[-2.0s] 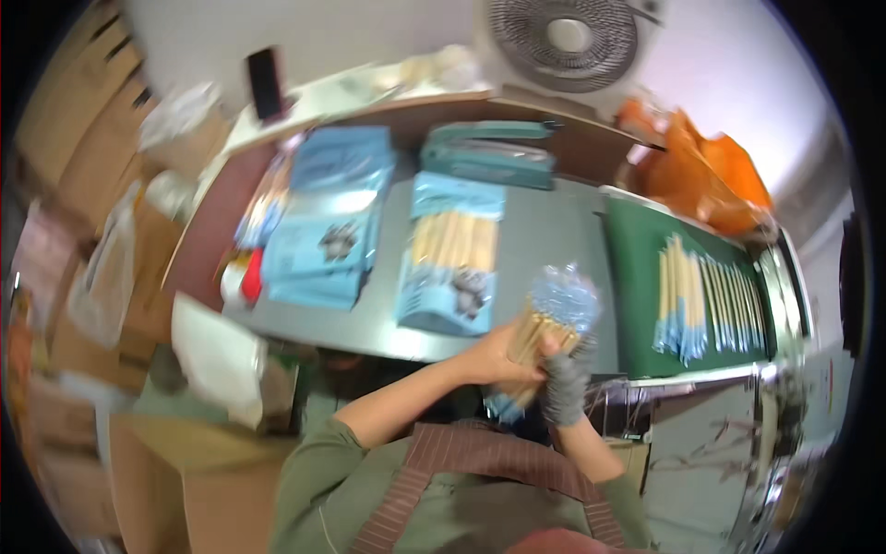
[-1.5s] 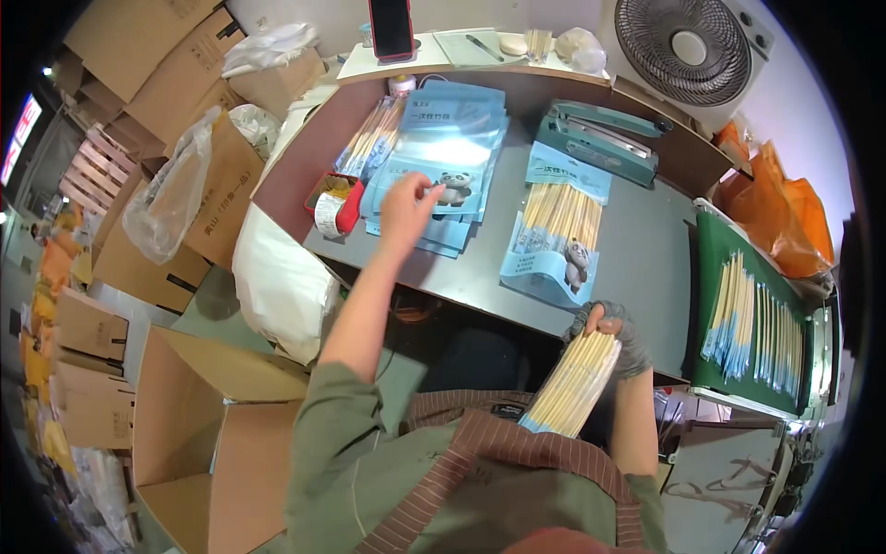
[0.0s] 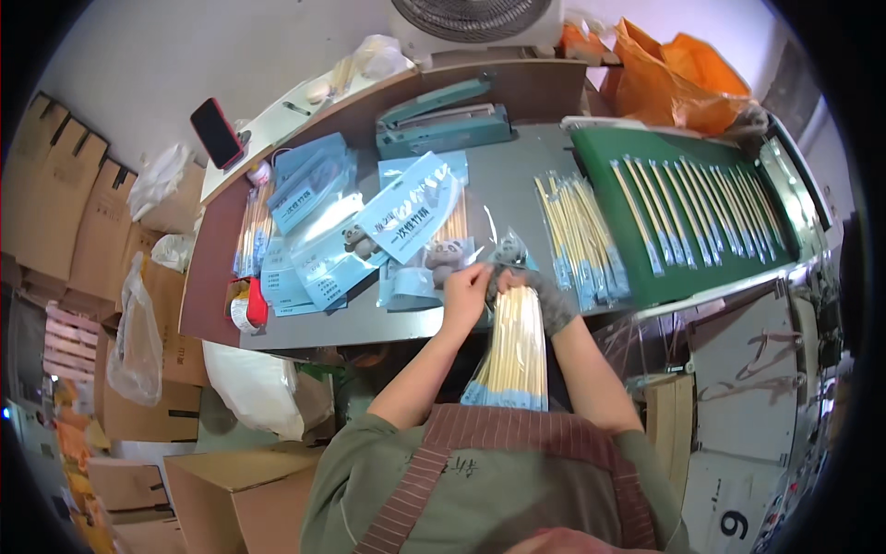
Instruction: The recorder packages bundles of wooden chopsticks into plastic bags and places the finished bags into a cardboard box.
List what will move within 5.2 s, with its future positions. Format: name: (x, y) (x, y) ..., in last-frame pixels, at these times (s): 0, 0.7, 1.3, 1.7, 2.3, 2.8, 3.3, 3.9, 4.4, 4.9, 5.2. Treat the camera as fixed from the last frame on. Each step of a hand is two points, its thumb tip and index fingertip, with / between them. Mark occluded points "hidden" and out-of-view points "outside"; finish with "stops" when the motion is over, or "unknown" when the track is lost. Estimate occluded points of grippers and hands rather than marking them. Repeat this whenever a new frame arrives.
bundle of wrapped chopsticks: (512, 346) (517, 304) (507, 304) (562, 282) (411, 155) (435, 214) (487, 254) (206, 468) (285, 522) (286, 539) hidden
blue panda plastic bag: (446, 229) (486, 240) (500, 278) (549, 292) (404, 165) (421, 218) (481, 272) (222, 484) (289, 526) (280, 537) hidden
filled panda bag of chopsticks: (426, 249) (426, 249) (426, 249) (426, 249) (426, 249) (426, 249) (488, 285) (226, 499) (296, 529) hidden hidden
left hand: (495, 275)/(493, 269) (491, 320)/(486, 285) (461, 360)/(466, 336) (439, 237)/(470, 222) (371, 214)/(399, 194) (420, 229)/(408, 201) (428, 252)/(435, 241) (216, 495)/(221, 468) (282, 532)/(287, 529) (207, 530)/(211, 528) (189, 417)/(173, 389)
right hand: (513, 279)/(505, 292) (533, 321)/(517, 314) (543, 342)/(547, 310) (662, 252)/(646, 232) (484, 201)/(479, 193) (463, 206)/(469, 204) (549, 250)/(524, 242) (212, 422)/(223, 415) (265, 377)/(264, 369) (402, 366)/(403, 362) (602, 325)/(617, 316)

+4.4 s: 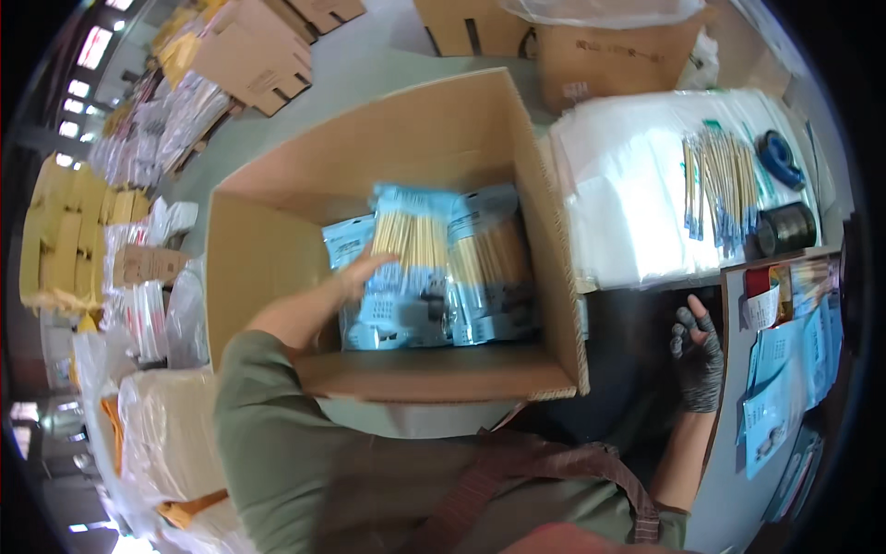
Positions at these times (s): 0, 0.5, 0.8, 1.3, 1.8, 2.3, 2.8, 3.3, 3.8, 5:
bundle of wrapped chopsticks: (408, 256) (381, 261) hidden hidden hidden hidden hidden hidden hidden hidden
blue panda plastic bag: (406, 266) (380, 251) hidden hidden hidden hidden hidden hidden hidden hidden
bundle of wrapped chopsticks: outside outside outside outside (732, 518) (723, 526) hidden hidden outside outside
blue panda plastic bag: (782, 395) (782, 395) (782, 395) (782, 395) (782, 395) (782, 395) (782, 395) (782, 395) (782, 395) (794, 365)
left hand: (393, 259)/(392, 251) (340, 140)/(344, 141) (757, 399)/(792, 334) outside/(732, 528) (722, 507)/(756, 476) (761, 478)/(770, 439) outside/(773, 524) outside (731, 442)/(751, 434) (771, 367)/(773, 351)
right hand: (697, 331)/(689, 297) (660, 460)/(661, 453) outside (662, 548)/(678, 553) outside (701, 553)/outside outside/(749, 549) unknown

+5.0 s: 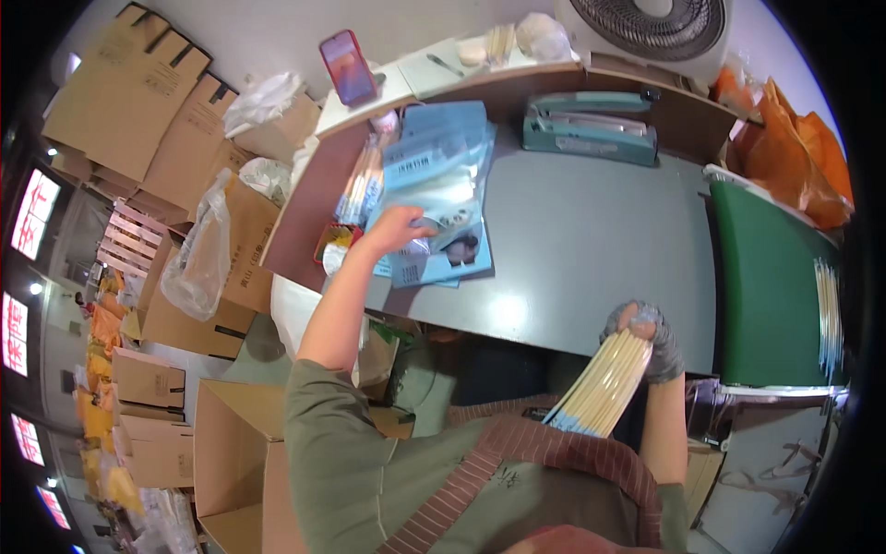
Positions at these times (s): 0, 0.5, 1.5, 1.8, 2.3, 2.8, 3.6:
bundle of wrapped chopsticks: (605, 381) (614, 387) (582, 376) (577, 379) (578, 378) (579, 364) (595, 336)
blue panda plastic bag: (432, 194) (402, 150) (542, 262) (584, 267) (560, 246) (584, 273) (593, 328)
left hand: (427, 229)/(412, 227) (397, 181)/(394, 174) (563, 284)/(559, 274) (572, 316)/(576, 309) (558, 311)/(563, 303) (558, 394)/(582, 380) (521, 389)/(535, 382)
right hand: (639, 326)/(625, 327) (649, 336)/(635, 334) (597, 320)/(584, 319) (581, 319)/(565, 323) (582, 311)/(570, 320) (598, 355)/(581, 339) (630, 412)/(636, 389)

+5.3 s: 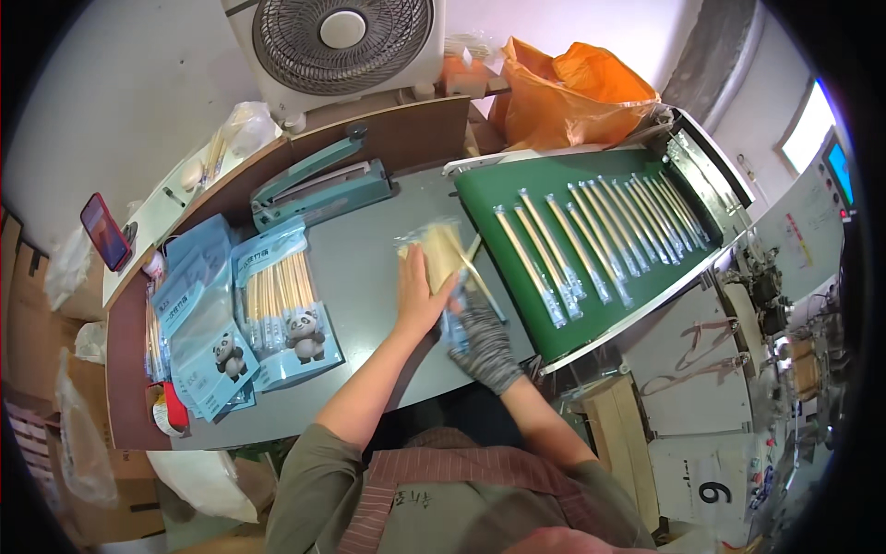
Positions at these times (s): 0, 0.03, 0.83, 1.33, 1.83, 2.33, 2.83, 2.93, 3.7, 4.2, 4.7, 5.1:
bundle of wrapped chopsticks: (443, 277) (439, 277) (380, 304) (380, 303) (383, 299) (385, 302) (425, 259) stops
left hand: (453, 284)/(423, 249) (449, 284)/(419, 249) (383, 286)/(366, 255) (365, 276)/(350, 253) (372, 282)/(355, 258) (371, 277)/(357, 253) (379, 312)/(361, 286) (389, 295)/(365, 264) (418, 277)/(394, 266) (829, 191)/(817, 178) unknown
right hand: (454, 348)/(463, 298) (446, 351)/(454, 301) (398, 309)/(401, 288) (413, 338)/(415, 328) (411, 338)/(412, 336) (411, 344)/(414, 339) (576, 278)/(595, 265) (633, 278)/(653, 261) unknown

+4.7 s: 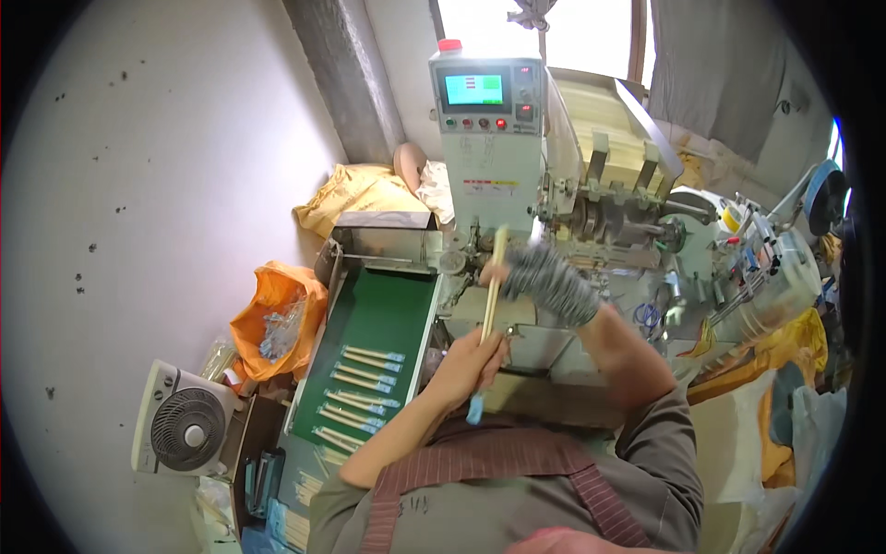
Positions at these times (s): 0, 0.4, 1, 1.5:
single pair of chopsticks: (489, 312) (619, 124) hidden hidden
clear and blue chopstick wrapper: (479, 388) (432, 453) (225, 309) hidden
left hand: (496, 332)/(500, 352) (418, 464)/(426, 461) (244, 321)/(244, 328) (387, 525)/(377, 520)
right hand: (505, 275)/(490, 265) (623, 132)/(626, 126) (592, 259)/(594, 237) (388, 411)/(381, 389)

